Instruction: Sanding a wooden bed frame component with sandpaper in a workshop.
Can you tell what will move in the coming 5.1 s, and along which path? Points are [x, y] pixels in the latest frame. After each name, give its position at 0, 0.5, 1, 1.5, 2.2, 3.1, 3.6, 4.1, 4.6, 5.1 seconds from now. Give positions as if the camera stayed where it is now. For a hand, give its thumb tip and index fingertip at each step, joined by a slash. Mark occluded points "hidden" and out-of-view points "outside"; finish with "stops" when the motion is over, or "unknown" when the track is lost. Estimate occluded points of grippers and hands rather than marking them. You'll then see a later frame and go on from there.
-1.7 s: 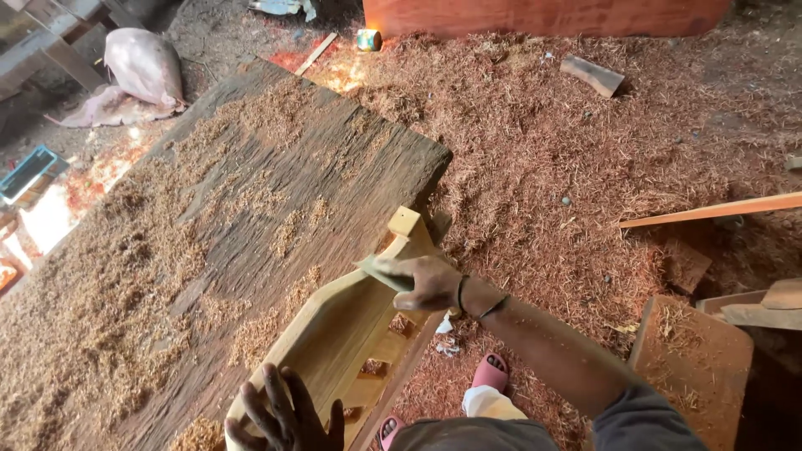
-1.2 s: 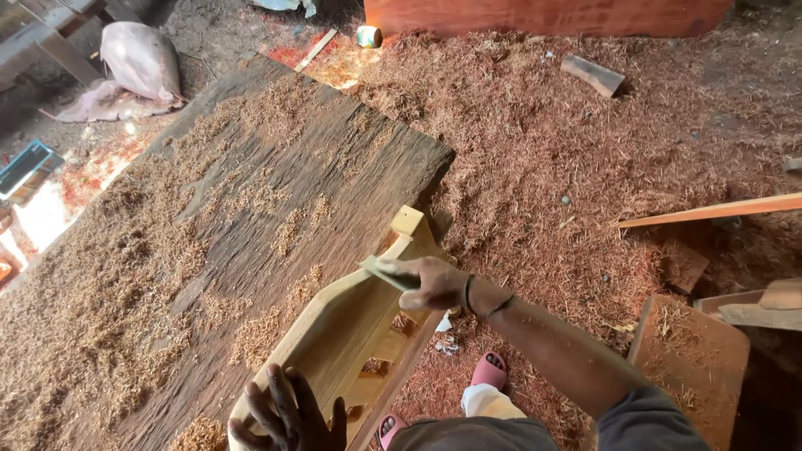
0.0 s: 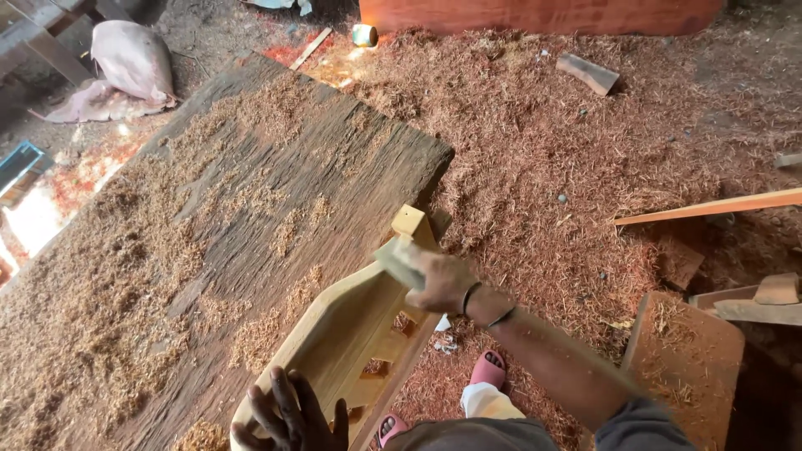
folded green sandpaper: [399, 263] [377, 289] [403, 261] [355, 301] [368, 296] [391, 275] [324, 321] [268, 391] [252, 410] [266, 370]
slotted wooden bed headboard: [336, 366] [336, 361] [341, 358] [334, 358] [330, 360] [322, 367] [286, 426] outside outside [298, 399]
left hand: [338, 408]/[290, 375] [341, 402]/[290, 377] [337, 407]/[290, 375] [337, 399]/[289, 373] [338, 393]/[292, 370] [335, 410]/[286, 372] outside outside outside outside/[235, 422]
right hand: [413, 295]/[407, 246] [393, 320]/[380, 266] [403, 314]/[383, 262] [369, 340]/[362, 277] [379, 326]/[376, 279] [387, 307]/[376, 272] [339, 358]/[323, 299] [300, 427]/[257, 386] [294, 434]/[252, 380] [297, 418]/[252, 367]

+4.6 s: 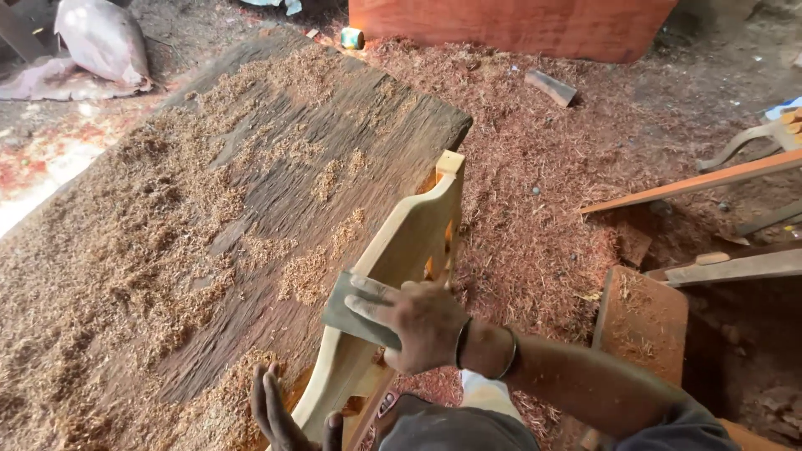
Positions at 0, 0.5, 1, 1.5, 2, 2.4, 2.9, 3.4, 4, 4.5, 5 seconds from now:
folded green sandpaper: [356, 311] [366, 277] [389, 245] [413, 236] [382, 282] [397, 261] [360, 322] [341, 348] [386, 289] [395, 293] [363, 344]
slotted wooden bed headboard: [360, 351] [357, 336] [358, 328] [362, 332] [365, 328] [369, 323] [378, 301] [375, 307] [367, 342] [359, 351] [348, 375]
left hand: [332, 406]/[263, 375] [367, 406]/[301, 358] [361, 399]/[295, 367] [364, 398]/[304, 359] [368, 399]/[307, 358] [365, 395]/[311, 356] [367, 397]/[310, 358] [375, 404]/[312, 359] [364, 438]/[315, 385] [368, 440]/[313, 384] [370, 441]/[315, 385]
right hand: [394, 331]/[355, 284] [396, 317]/[352, 276] [414, 278]/[388, 233] [426, 271]/[417, 215] [408, 291]/[400, 247] [405, 302]/[382, 260] [394, 359]/[361, 310] [380, 374]/[342, 337] [411, 327]/[385, 277] [413, 340]/[392, 289] [392, 379]/[365, 333]

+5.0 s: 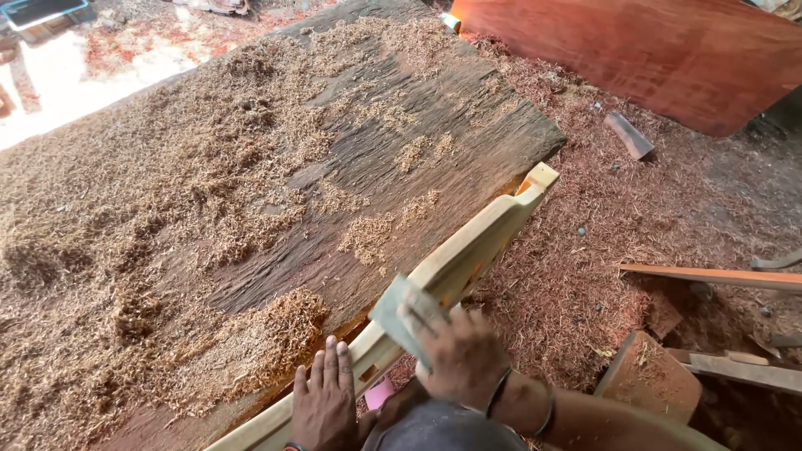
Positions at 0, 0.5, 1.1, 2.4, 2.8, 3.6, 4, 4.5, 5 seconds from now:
folded green sandpaper: [403, 314] [430, 294] [531, 219] [604, 182] [584, 123] [600, 79] [523, 99] [455, 193] [446, 161]
slotted wooden bed headboard: [382, 341] [391, 335] [415, 303] [380, 331] [409, 340] [379, 340] [379, 340] [367, 337] [378, 348]
left hand: [384, 410]/[338, 344] [384, 404]/[341, 343] [423, 353]/[375, 300] [517, 238]/[508, 201] [515, 229]/[496, 204] [545, 227]/[511, 222] [532, 215]/[505, 229] [416, 194]/[397, 231] [452, 211]/[409, 234]
right hand: [424, 355]/[409, 304] [447, 334]/[438, 279] [529, 241]/[526, 206] [615, 184]/[598, 176] [589, 122]/[576, 115] [601, 65]/[578, 96] [518, 87]/[499, 110] [473, 186]/[442, 195] [459, 165]/[431, 174]

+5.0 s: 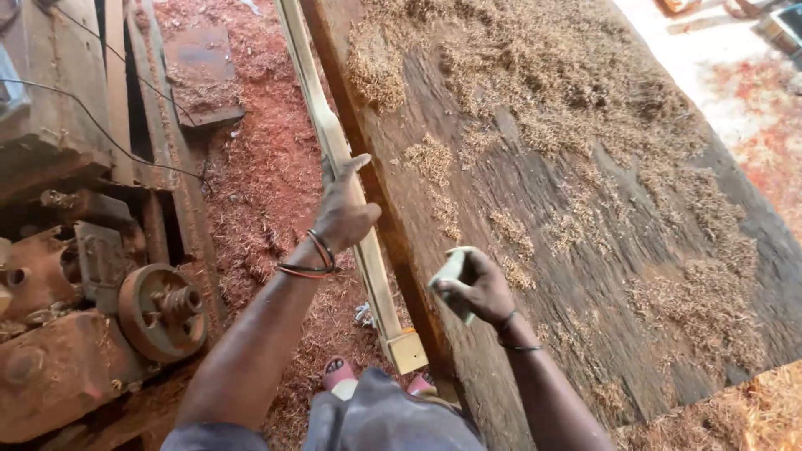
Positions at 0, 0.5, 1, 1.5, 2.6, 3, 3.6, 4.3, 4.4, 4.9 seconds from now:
folded green sandpaper: [452, 278] [351, 298] [346, 295] [346, 318] [346, 317] [344, 311] [349, 308] [341, 300] [341, 301] [348, 310]
slotted wooden bed headboard: [335, 150] [298, 175] [295, 197] [297, 199] [300, 203] [301, 203] [304, 204] stops
left hand: [368, 209]/[364, 155] [309, 218]/[297, 169] [290, 228]/[284, 178] [292, 228]/[284, 177] [292, 228]/[283, 177] [298, 229]/[285, 179] stops
right hand: [438, 286]/[446, 253] [344, 322]/[348, 281] [337, 318]/[344, 281] [344, 344]/[338, 303] [340, 343]/[348, 311] [334, 334]/[339, 321] [347, 332]/[349, 319] [335, 323]/[342, 310] [331, 317]/[349, 304] [339, 335]/[348, 317]

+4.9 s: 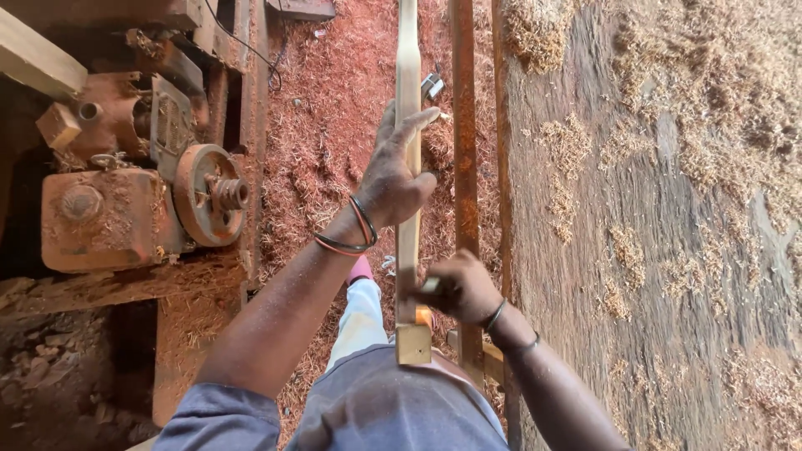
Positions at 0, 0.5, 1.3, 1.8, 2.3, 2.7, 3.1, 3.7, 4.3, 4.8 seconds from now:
folded green sandpaper: [432, 286] [424, 254] [425, 242] [415, 273] [421, 280] [423, 284] [423, 281] [424, 225] [416, 268] [420, 285]
right hand: [413, 309]/[430, 293] [409, 272]/[429, 260] [414, 256]/[417, 244] [413, 272]/[415, 271] [416, 287]/[414, 272] [413, 294]/[417, 277] [408, 288]/[416, 270] [412, 239]/[423, 221] [404, 274]/[422, 257] [407, 288]/[419, 278]

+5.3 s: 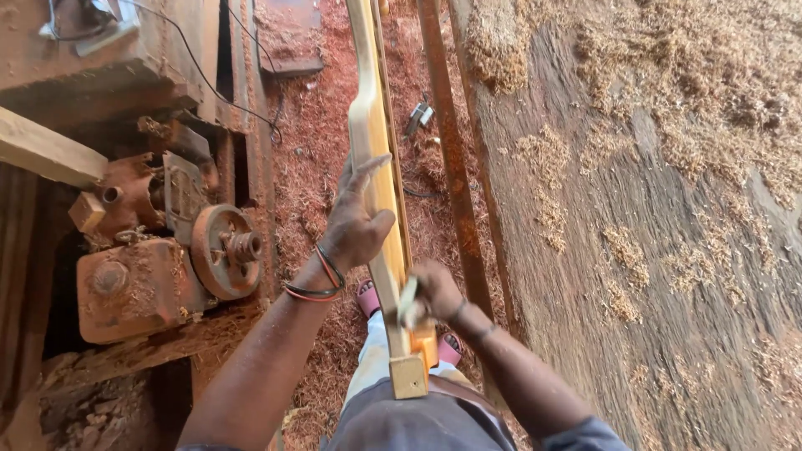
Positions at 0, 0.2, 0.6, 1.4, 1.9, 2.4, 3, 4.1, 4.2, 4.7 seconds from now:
folded green sandpaper: [407, 298] [404, 278] [408, 271] [414, 311] [415, 325] [405, 305] [410, 313] [415, 293] [413, 271] [405, 306]
right hand: [406, 316]/[410, 297] [395, 300]/[410, 268] [399, 295]/[417, 266] [408, 332]/[425, 298] [412, 346]/[417, 309] [401, 329]/[418, 293] [408, 343]/[417, 304] [409, 298]/[414, 287] [401, 287]/[423, 262] [403, 323]/[417, 291]

